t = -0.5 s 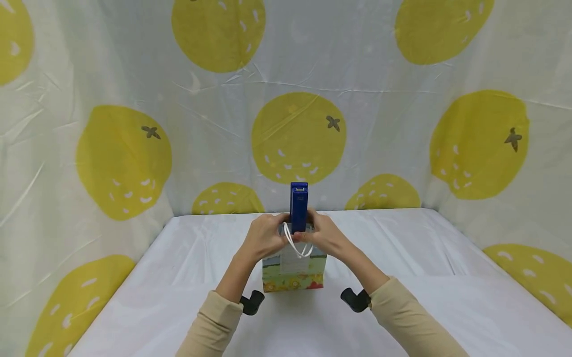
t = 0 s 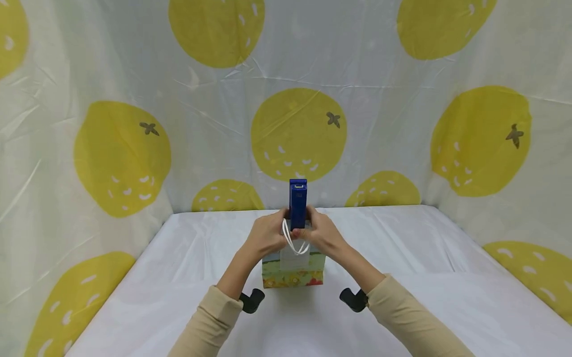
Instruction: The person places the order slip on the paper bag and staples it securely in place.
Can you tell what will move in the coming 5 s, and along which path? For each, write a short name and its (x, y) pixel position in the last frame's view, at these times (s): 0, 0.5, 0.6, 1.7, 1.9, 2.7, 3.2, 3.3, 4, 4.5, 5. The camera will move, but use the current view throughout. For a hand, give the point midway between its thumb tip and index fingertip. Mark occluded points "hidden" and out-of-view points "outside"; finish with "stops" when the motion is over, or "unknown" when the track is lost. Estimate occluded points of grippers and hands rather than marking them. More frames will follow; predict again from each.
blue stapler: (298, 203) (296, 204) (295, 203) (302, 194) (305, 191) (328, 185) (347, 186) (348, 188) (357, 211) (362, 231) (369, 245)
left hand: (301, 226) (300, 225) (300, 225) (302, 221) (301, 222) (291, 221) (286, 219) (286, 218) (277, 217) (270, 219) (264, 220)
right hand: (298, 219) (298, 221) (298, 221) (302, 212) (306, 208) (323, 194) (343, 190) (348, 191) (368, 208) (370, 231) (379, 241)

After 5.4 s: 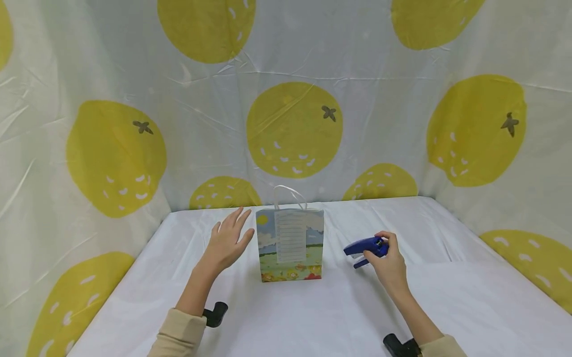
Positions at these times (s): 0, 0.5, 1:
blue stapler: (367, 247) (370, 258) (370, 274)
right hand: (378, 243) (385, 258) (383, 278)

